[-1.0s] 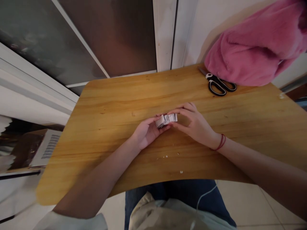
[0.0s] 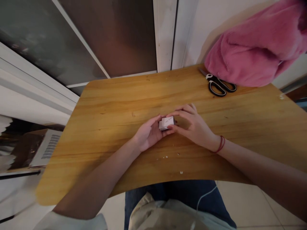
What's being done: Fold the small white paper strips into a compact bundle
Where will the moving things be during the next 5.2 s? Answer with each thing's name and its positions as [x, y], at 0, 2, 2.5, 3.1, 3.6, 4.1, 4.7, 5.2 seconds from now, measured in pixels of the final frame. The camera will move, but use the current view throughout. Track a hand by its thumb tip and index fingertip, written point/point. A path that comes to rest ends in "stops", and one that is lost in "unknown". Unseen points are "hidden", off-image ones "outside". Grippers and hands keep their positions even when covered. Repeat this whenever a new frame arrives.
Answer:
bundle of small white paper strips: [166, 123] [160, 120] [153, 115] [155, 117] [156, 117] [157, 118] [164, 121] [169, 127]
left hand: [161, 115]/[168, 117] [159, 118]/[163, 112] [152, 114]/[154, 109] [154, 114]/[155, 109] [155, 115]/[155, 110] [157, 116]/[157, 110] [164, 120]/[167, 113] [168, 125]/[170, 118]
right hand: [169, 125]/[167, 118] [221, 215]/[220, 224] [201, 166]/[199, 164] [202, 165]/[200, 160] [203, 165]/[200, 161] unknown

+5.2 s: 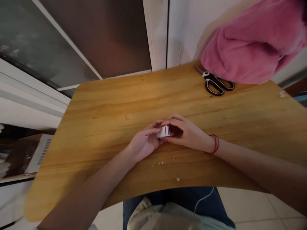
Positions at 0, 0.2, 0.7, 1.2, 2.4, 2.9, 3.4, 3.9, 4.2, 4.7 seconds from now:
bundle of small white paper strips: [164, 132] [165, 132] [165, 126] [165, 128] [167, 124] [166, 125] [168, 124] [166, 127] [170, 124] [165, 130]
left hand: [162, 130]/[164, 122] [162, 129]/[165, 123] [159, 126]/[160, 121] [162, 127]/[163, 121] [158, 126]/[159, 119] [161, 126]/[161, 120] [158, 123]/[163, 120] [160, 125]/[163, 121] stops
right hand: [165, 138]/[160, 127] [167, 136]/[162, 127] [170, 130]/[167, 122] [168, 132]/[165, 124] [172, 127]/[171, 119] [170, 129]/[168, 122] [172, 127]/[171, 119] [169, 131]/[166, 123] [175, 125]/[174, 117] [163, 135]/[160, 122]

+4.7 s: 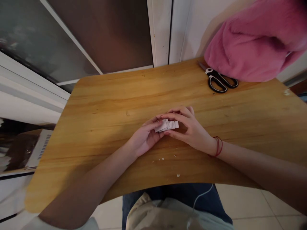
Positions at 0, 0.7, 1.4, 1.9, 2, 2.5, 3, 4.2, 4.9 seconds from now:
bundle of small white paper strips: [166, 126] [164, 121] [166, 118] [167, 115] [169, 117] [167, 125] [164, 119] [162, 124] [166, 127]
left hand: [163, 121]/[167, 116] [160, 120]/[161, 112] [160, 119]/[160, 111] [161, 122]/[159, 112] [162, 122]/[161, 113] [157, 117]/[164, 116] [160, 120]/[161, 113] [163, 121]/[165, 116] [167, 126]/[169, 115]
right hand: [164, 131]/[161, 118] [172, 123]/[169, 115] [177, 117]/[176, 108] [185, 108]/[184, 100] [186, 107]/[185, 99] [168, 126]/[167, 118] [172, 122]/[171, 111] [168, 126]/[162, 117] [167, 133]/[164, 121]

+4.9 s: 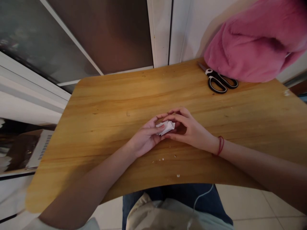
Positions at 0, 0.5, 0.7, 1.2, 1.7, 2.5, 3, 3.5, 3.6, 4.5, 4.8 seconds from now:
bundle of small white paper strips: [166, 127] [166, 127] [167, 125] [166, 121] [166, 124] [164, 125] [163, 125] [163, 124] [163, 124] [163, 124] [164, 122]
left hand: [167, 127]/[169, 115] [167, 126]/[169, 115] [165, 124]/[167, 116] [160, 122]/[162, 115] [158, 116]/[164, 116] [160, 121]/[164, 116] [160, 120]/[165, 116] [159, 120]/[164, 116] [159, 120]/[164, 116] [158, 120]/[163, 116] [159, 123]/[161, 116]
right hand: [167, 134]/[164, 122] [167, 133]/[165, 122] [168, 131]/[166, 120] [172, 123]/[172, 114] [170, 124]/[170, 116] [168, 127]/[167, 118] [168, 128]/[167, 119] [169, 125]/[167, 117] [170, 125]/[167, 117] [171, 124]/[166, 115] [173, 121]/[170, 114]

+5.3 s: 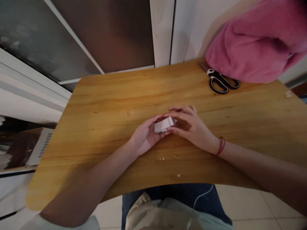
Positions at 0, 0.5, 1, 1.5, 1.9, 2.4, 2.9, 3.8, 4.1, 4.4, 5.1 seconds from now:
bundle of small white paper strips: [164, 125] [164, 125] [166, 126] [167, 126] [167, 124] [166, 123] [167, 120] [167, 123] [169, 119] [168, 124] [167, 126]
left hand: [161, 116]/[167, 116] [165, 124]/[167, 115] [168, 126]/[167, 116] [169, 127]/[169, 116] [166, 125]/[166, 116] [163, 122]/[164, 116] [161, 122]/[161, 115] [162, 122]/[167, 117] [162, 122]/[165, 116] [159, 117]/[167, 117] [165, 124]/[168, 116]
right hand: [169, 127]/[164, 116] [168, 129]/[164, 117] [169, 129]/[165, 121] [168, 131]/[165, 122] [169, 128]/[168, 119] [170, 126]/[168, 118] [173, 122]/[172, 114] [172, 125]/[171, 117] [177, 120]/[175, 111] [171, 125]/[170, 116] [166, 131]/[165, 121]

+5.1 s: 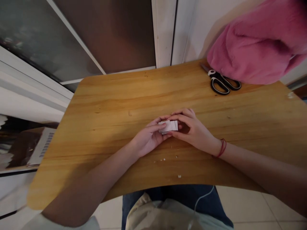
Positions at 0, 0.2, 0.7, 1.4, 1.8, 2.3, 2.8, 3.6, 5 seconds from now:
left hand: [167, 124]/[169, 117] [166, 124]/[169, 117] [163, 121]/[166, 116] [162, 118]/[171, 116] [167, 125]/[172, 116] [163, 121]/[167, 115] [161, 120]/[163, 113] [165, 125]/[171, 117] [159, 123]/[162, 115]
right hand: [168, 132]/[167, 121] [170, 129]/[169, 120] [174, 123]/[173, 117] [170, 129]/[167, 118] [171, 129]/[170, 120] [173, 125]/[172, 117] [176, 123]/[175, 114] [169, 133]/[166, 120] [174, 124]/[175, 115]

